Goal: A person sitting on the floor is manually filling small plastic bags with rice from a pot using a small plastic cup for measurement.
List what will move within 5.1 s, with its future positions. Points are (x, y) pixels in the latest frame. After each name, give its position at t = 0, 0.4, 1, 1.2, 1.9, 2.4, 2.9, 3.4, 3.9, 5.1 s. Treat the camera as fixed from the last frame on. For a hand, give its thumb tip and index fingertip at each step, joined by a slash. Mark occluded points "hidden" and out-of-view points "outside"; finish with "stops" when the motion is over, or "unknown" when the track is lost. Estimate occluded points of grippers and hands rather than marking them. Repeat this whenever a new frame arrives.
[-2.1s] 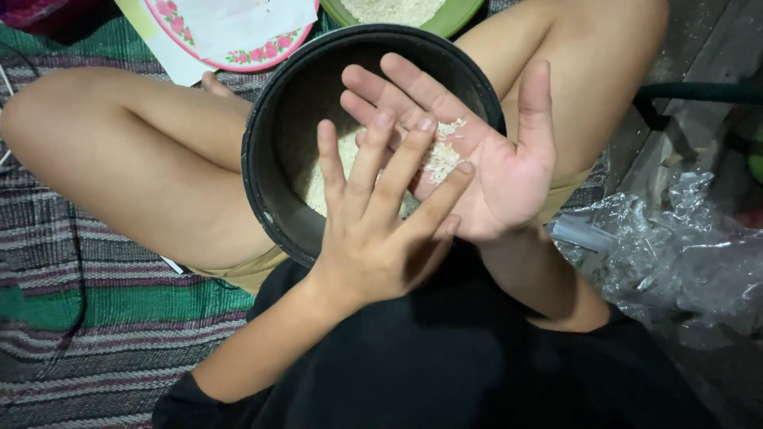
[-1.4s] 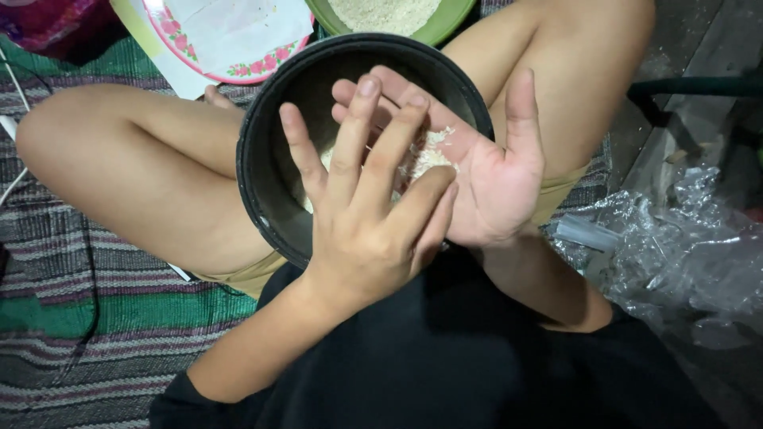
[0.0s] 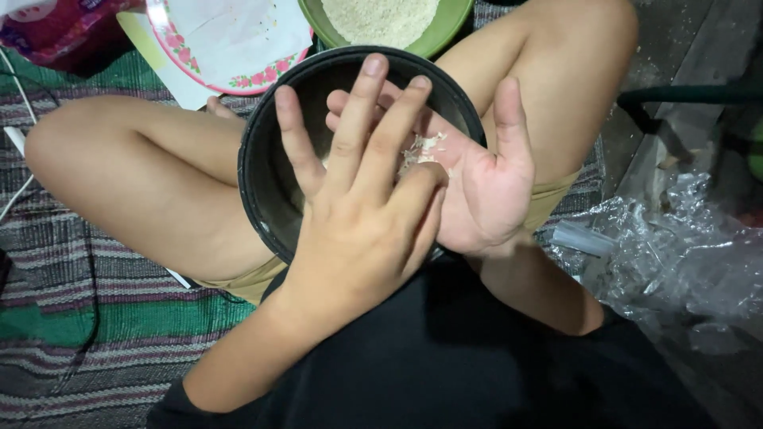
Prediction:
left hand: (446, 170)/(426, 170) (434, 167)/(424, 157) (446, 169)/(426, 173) (443, 171)/(431, 126) (445, 193)/(427, 181) (448, 182)/(435, 170) (448, 172)/(431, 164) (444, 163)/(428, 145) (441, 180)/(426, 163) (174, 15)/(185, 26)
right hand: (507, 80)/(368, 79) (507, 82)/(365, 88) (506, 87)/(368, 81) (506, 92)/(366, 82) (510, 76)/(363, 74) (506, 75)/(360, 80) (508, 82)/(356, 75) (507, 71)/(364, 67) (500, 74)/(360, 73) (471, 68)/(359, 86)

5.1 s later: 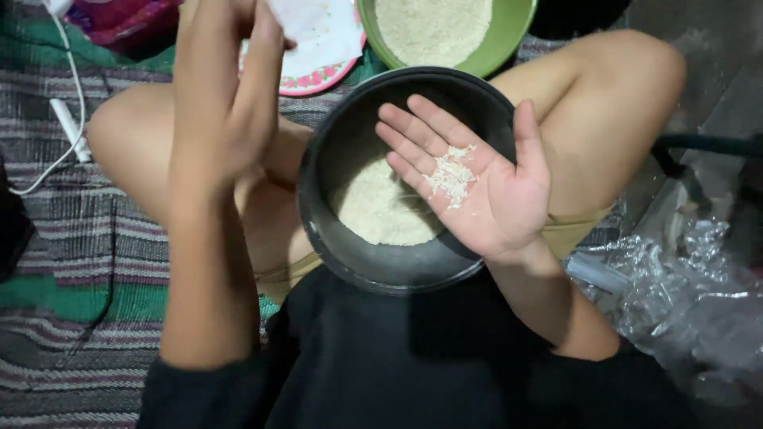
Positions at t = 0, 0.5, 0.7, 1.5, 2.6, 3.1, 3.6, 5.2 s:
small clear plastic cup: hidden (402, 187) (402, 187) (402, 187) (402, 187) (402, 187) (402, 187) (389, 208)
left hand: (273, 23)/(278, 33) outside outside/(193, 14) (246, 131)/(241, 133) (157, 1)/outside (218, 6)/(205, 7) (244, 18)/(238, 32) (158, 66)/(177, 47)
right hand: (526, 100)/(414, 103) (521, 111)/(418, 113) (520, 109)/(419, 111) (555, 106)/(413, 100) outside outside outside (382, 221)/(369, 191)

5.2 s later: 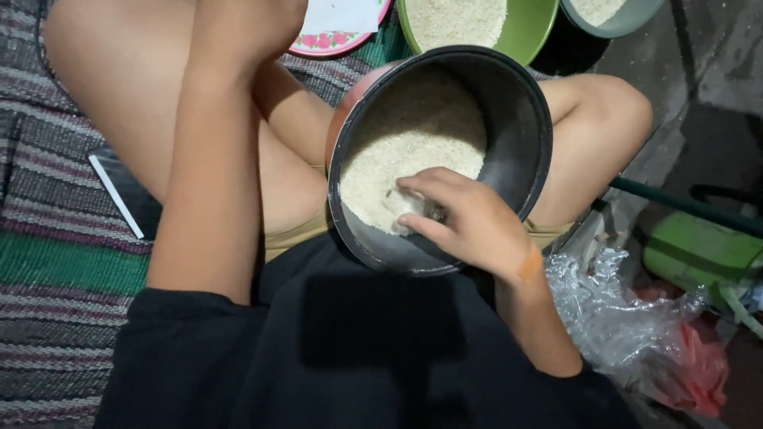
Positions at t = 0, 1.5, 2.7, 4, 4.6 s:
left hand: outside (350, 70)/(484, 84) (369, 83)/(500, 106) (371, 89)/(490, 117) (374, 91)/(496, 112)
right hand: (406, 216)/(398, 183) (446, 229)/(503, 157) (402, 288)/(425, 173) (413, 211)/(420, 194) (448, 202)/(457, 196)

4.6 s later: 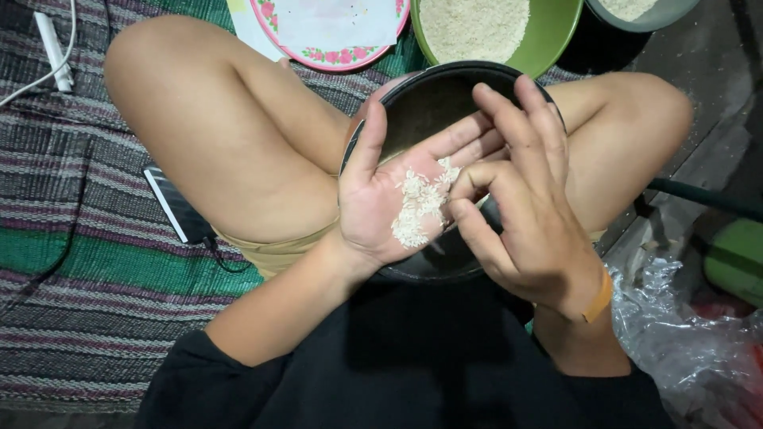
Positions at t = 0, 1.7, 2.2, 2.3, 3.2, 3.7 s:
left hand: (374, 103)/(500, 114) (410, 126)/(508, 133) (415, 130)/(511, 133) (403, 124)/(507, 128) (366, 105)/(493, 115) (363, 103)/(494, 115)

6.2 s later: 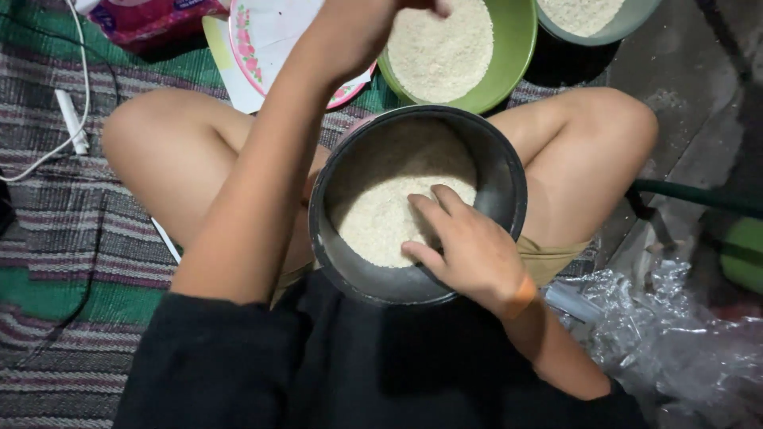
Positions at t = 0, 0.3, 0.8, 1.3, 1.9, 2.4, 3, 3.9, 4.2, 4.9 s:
small clear plastic cup: hidden (413, 214) (421, 196) stops
stack of small plastic bags: (572, 303) (572, 303) (572, 303) (572, 303) (572, 303) (587, 306) (537, 324) (526, 294) (518, 283) (434, 251)
crumpled clear plastic wrap: (662, 334) (662, 334) (662, 334) (662, 334) (662, 334) (662, 334) (662, 334) (694, 360) (721, 382) (680, 419)
right hand: (413, 242)/(412, 198) (416, 231)/(406, 199) (417, 230)/(419, 183) (690, 279)/(680, 283) (630, 340)/(635, 321) (591, 320)/(596, 304) (640, 407)/(639, 323) (744, 383)/(749, 377) outside (516, 237)/(490, 245)

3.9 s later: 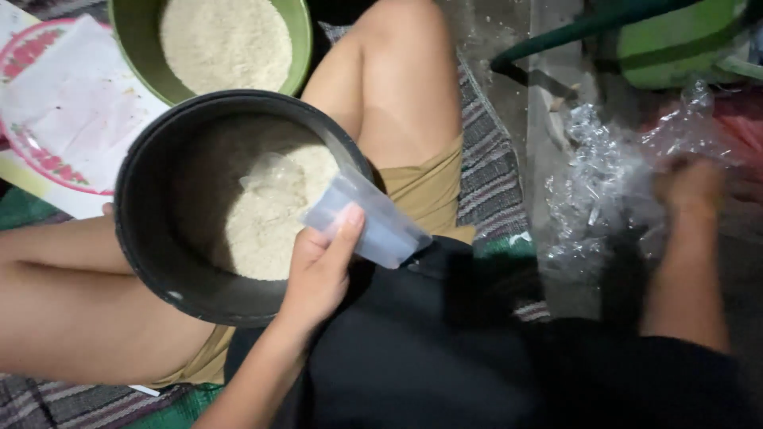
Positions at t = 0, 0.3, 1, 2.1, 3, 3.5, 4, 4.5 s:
stack of small plastic bags: (367, 219) (335, 215) (237, 233) outside (68, 374) (148, 375) outside outside
single clear plastic bag: hidden hidden (236, 178) (344, 196) (284, 209) (282, 211) (233, 204) (342, 73)
crumpled clear plastic wrap: (620, 185) (596, 190) (499, 251) stops
left hand: (356, 221)/(377, 229) (330, 214)/(349, 216) (244, 226)/(246, 200) outside (61, 401)/(65, 355) (179, 394)/(142, 319) (142, 317)/outside (180, 216)/(161, 194)
right hand: (668, 179)/(670, 172) (662, 109)/(661, 111) (258, 174)/(256, 197) (340, 115)/(329, 130) (308, 152)/(296, 164) (311, 143)/(308, 165) (300, 185)/(285, 205) (361, 68)/(347, 82)

